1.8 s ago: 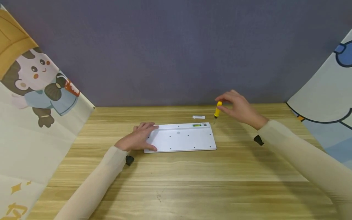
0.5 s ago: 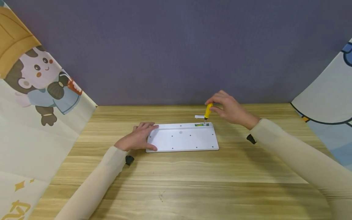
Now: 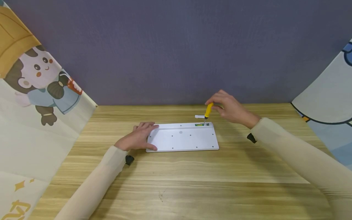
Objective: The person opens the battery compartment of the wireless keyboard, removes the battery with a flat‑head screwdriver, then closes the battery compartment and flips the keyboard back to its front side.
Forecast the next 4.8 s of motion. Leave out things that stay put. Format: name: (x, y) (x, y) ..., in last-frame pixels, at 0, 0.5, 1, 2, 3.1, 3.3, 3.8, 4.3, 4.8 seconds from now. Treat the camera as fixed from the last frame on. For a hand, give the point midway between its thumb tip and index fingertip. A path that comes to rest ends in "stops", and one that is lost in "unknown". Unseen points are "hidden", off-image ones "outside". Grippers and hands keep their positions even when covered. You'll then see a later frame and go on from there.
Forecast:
yellow-handled screwdriver: (207, 114) (210, 114) (215, 114) (219, 116) (221, 117) (221, 119) (222, 118) (226, 116) (227, 115)
right hand: (211, 107) (215, 108) (223, 109) (230, 112) (231, 115) (232, 116) (233, 116) (238, 113) (239, 113)

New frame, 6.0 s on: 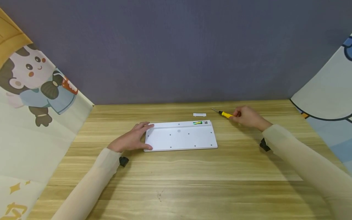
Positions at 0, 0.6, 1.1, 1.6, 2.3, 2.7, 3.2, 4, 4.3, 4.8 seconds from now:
right hand: (235, 119) (231, 120) (229, 121) (229, 121) (225, 120) (221, 121) (214, 129) (213, 133) stops

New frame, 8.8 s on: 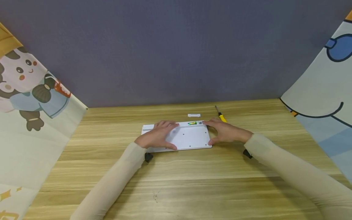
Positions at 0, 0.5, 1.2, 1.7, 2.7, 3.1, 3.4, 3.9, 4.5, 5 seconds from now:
left hand: (179, 137) (182, 137) (185, 137) (188, 136) (200, 130) (200, 126) (199, 122) stops

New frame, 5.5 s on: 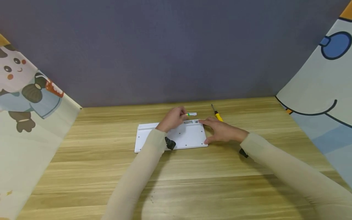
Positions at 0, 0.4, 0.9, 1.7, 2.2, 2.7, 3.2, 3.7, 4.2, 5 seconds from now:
green battery: (186, 115) (175, 111) (149, 113) (137, 116) (137, 117) hidden hidden hidden (137, 118) (137, 118)
left hand: (189, 117) (178, 113) (151, 115) (138, 117) (136, 119) (137, 118) (138, 117) (138, 117) (137, 114) (143, 135)
right hand: (203, 132) (203, 133) (203, 133) (203, 133) (203, 133) (204, 133) (203, 133) (203, 132) (203, 132) (198, 125)

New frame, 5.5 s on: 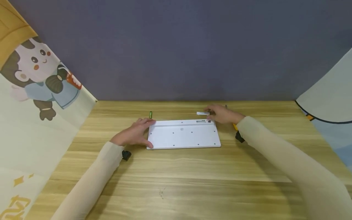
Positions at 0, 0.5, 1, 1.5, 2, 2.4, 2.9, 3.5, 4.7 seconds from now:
white battery cover: (203, 113) (202, 113) (203, 114) (202, 120) stops
right hand: (207, 114) (205, 112) (207, 113) (206, 120) (205, 120) (205, 119) (206, 120) (206, 121) (205, 125)

